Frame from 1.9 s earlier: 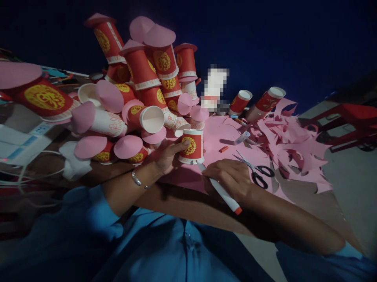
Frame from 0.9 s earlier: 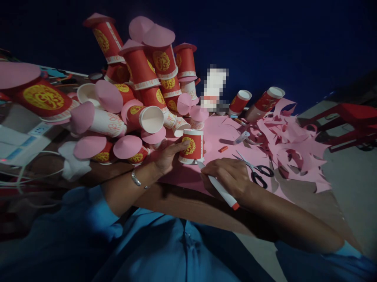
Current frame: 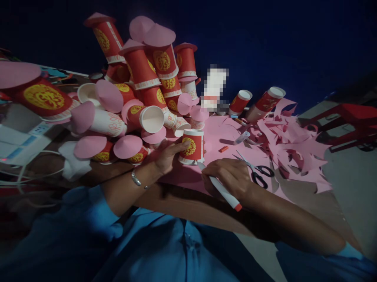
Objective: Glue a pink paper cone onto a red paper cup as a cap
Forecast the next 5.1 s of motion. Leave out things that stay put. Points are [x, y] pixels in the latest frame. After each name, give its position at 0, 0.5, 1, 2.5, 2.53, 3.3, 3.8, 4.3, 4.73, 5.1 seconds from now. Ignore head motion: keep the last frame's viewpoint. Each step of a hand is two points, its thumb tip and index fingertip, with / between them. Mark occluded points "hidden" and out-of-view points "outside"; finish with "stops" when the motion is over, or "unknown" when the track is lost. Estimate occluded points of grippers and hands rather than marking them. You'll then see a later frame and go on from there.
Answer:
left hand: [193, 143]/[200, 136] [193, 144]/[202, 140] [193, 145]/[201, 141] [195, 146]/[202, 140] [195, 146]/[202, 140] [194, 145]/[201, 141] [194, 146]/[200, 144] [193, 145]/[201, 139] stops

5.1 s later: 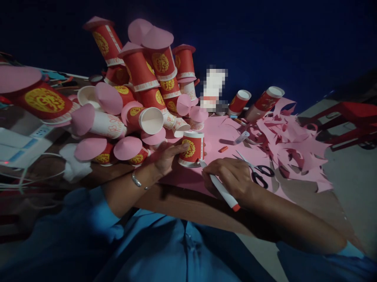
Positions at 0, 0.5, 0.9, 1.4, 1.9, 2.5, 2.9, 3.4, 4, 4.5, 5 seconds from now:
white craft knife with red end: [220, 187] [219, 188] [218, 190] [217, 191] [221, 195] [212, 193] [214, 192] [216, 190] [220, 187] stops
left hand: [191, 145]/[201, 140] [190, 143]/[198, 141] [190, 143]/[198, 139] [190, 143]/[198, 137] [188, 140]/[192, 140] [189, 141]/[192, 141] [190, 141]/[188, 147] [191, 141]/[196, 143] [192, 141]/[199, 139] stops
right hand: [206, 170]/[205, 176] [206, 171]/[205, 178] [205, 171]/[203, 178] [203, 172]/[202, 179] [204, 177]/[202, 181] [201, 178]/[198, 178] [203, 177]/[199, 178] [202, 175]/[201, 177] [204, 171]/[203, 173] [203, 171]/[202, 173] [207, 175]/[204, 180]

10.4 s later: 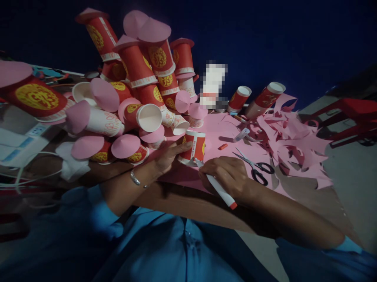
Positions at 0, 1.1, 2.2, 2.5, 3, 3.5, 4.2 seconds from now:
white craft knife with red end: [217, 186] [218, 184] [218, 185] [217, 185] [217, 187] [215, 192] [227, 188]
left hand: [196, 143]/[203, 136] [192, 141]/[202, 138] [192, 140]/[201, 138] [192, 140]/[199, 138] [192, 141]/[200, 135] [190, 137]/[195, 136] [194, 141]/[201, 137]
right hand: [202, 169]/[202, 174] [204, 167]/[204, 174] [204, 168]/[204, 174] [204, 168]/[203, 174] [203, 170]/[202, 175] [202, 176]/[200, 178] [212, 176]/[210, 176]

